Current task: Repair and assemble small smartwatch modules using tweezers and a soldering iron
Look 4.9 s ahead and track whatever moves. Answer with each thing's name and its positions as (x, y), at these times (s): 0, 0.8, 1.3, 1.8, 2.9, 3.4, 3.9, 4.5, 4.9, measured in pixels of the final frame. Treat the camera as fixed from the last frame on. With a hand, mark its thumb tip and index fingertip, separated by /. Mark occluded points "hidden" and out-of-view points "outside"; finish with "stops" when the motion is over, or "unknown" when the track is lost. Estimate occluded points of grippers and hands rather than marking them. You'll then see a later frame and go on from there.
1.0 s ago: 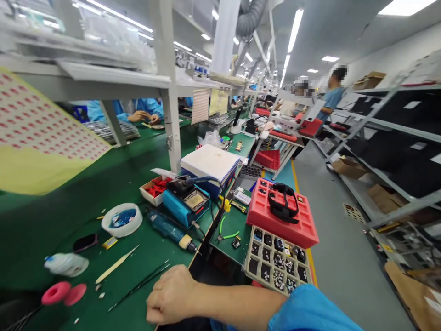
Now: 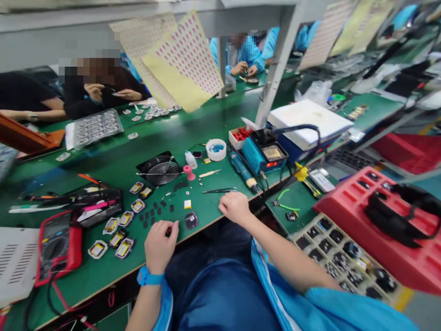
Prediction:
left hand: (176, 221)/(173, 232) (189, 224)/(182, 231) (183, 226)/(177, 232) (173, 231)/(172, 240) (178, 228)/(175, 231) (190, 227)/(181, 234) (190, 229)/(180, 236) (191, 227)/(189, 215) (192, 226)/(191, 217)
right hand: (220, 200)/(223, 207) (238, 237)/(240, 232) (236, 235)/(238, 229) (213, 208)/(221, 218) (202, 203)/(211, 213) (203, 203)/(211, 213) (203, 205)/(210, 214) (197, 216)/(204, 223) (195, 218)/(198, 218)

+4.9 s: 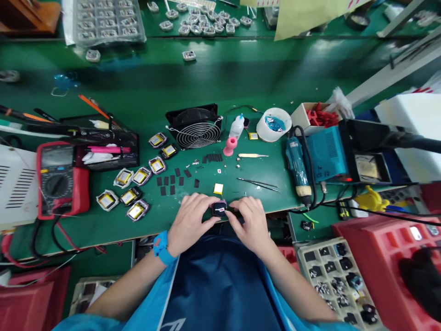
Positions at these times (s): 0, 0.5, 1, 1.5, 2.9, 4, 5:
right hand: (227, 210)/(228, 209) (226, 212)/(221, 206) (228, 211)/(223, 214) (226, 214)/(223, 215) (228, 216)/(228, 222) stops

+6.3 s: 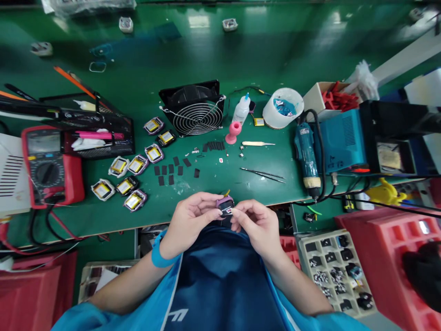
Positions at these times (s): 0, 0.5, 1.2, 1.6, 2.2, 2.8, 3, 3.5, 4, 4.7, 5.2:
dark smartwatch module with wired battery: (225, 207) (226, 207) (221, 208) (217, 209) (220, 199) (225, 197) (220, 202) (223, 200) stops
black tweezers: (263, 174) (263, 174) (263, 174) (263, 174) (263, 174) (257, 170) (268, 169) (280, 203) (250, 232) (249, 231) (250, 229)
left hand: (225, 212)/(224, 199) (226, 212)/(225, 199) (226, 208)/(221, 200) (218, 199)/(218, 206) (221, 209)/(221, 190) (221, 204)/(227, 187) (220, 207)/(219, 194) (224, 211)/(222, 198) (221, 209)/(213, 213) (221, 208)/(213, 213) (216, 217)/(227, 210)
right hand: (232, 210)/(233, 216) (232, 210)/(233, 216) (226, 212)/(228, 216) (218, 213)/(220, 213) (226, 186)/(228, 197) (259, 171)/(259, 176) (264, 176)/(263, 173) (257, 198)/(253, 200) (231, 219)/(225, 217) stops

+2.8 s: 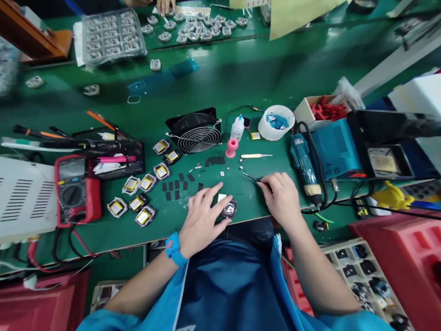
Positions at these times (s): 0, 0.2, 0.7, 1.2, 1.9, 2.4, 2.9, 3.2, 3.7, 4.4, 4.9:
black tweezers: (258, 181) (267, 180) (280, 212) (253, 243) (252, 242) (253, 240) (254, 239) (254, 237) (254, 237) (258, 224) (257, 231)
left hand: (226, 216)/(230, 199) (224, 219)/(223, 206) (228, 223)/(226, 209) (226, 221)/(217, 225) (225, 220)/(218, 225) (221, 229)/(231, 222) (218, 228)/(230, 221) (217, 228)/(229, 220) (218, 227)/(229, 221) (223, 218)/(229, 215) (223, 220)/(230, 217)
right hand: (259, 182)/(260, 186) (263, 187)/(262, 184) (259, 209)/(255, 210) (235, 231)/(228, 229) (235, 230)/(228, 229) (236, 230)/(229, 228) (236, 229)/(230, 227) (236, 229)/(230, 226) (236, 227)/(230, 226) (240, 221)/(235, 217) (240, 228)/(234, 224)

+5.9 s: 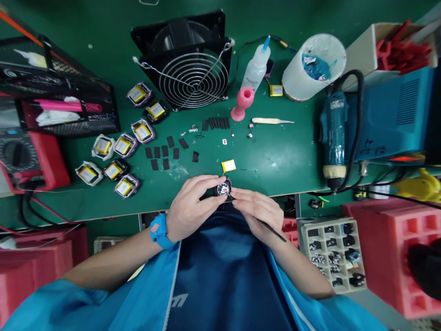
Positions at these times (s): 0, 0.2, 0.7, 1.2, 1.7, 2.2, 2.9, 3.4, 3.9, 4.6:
black tweezers: (258, 219) (258, 218) (258, 219) (259, 216) (258, 219) (265, 190) (253, 176) (256, 177) (258, 181) (268, 202)
right hand: (237, 209)/(230, 205) (238, 208)/(231, 205) (237, 209)/(230, 205) (235, 208)/(231, 204) (236, 206)/(230, 204) (241, 196)/(240, 194) (236, 190)/(235, 188) (238, 191)/(236, 189) (240, 193)/(237, 193) (245, 203)/(237, 204)

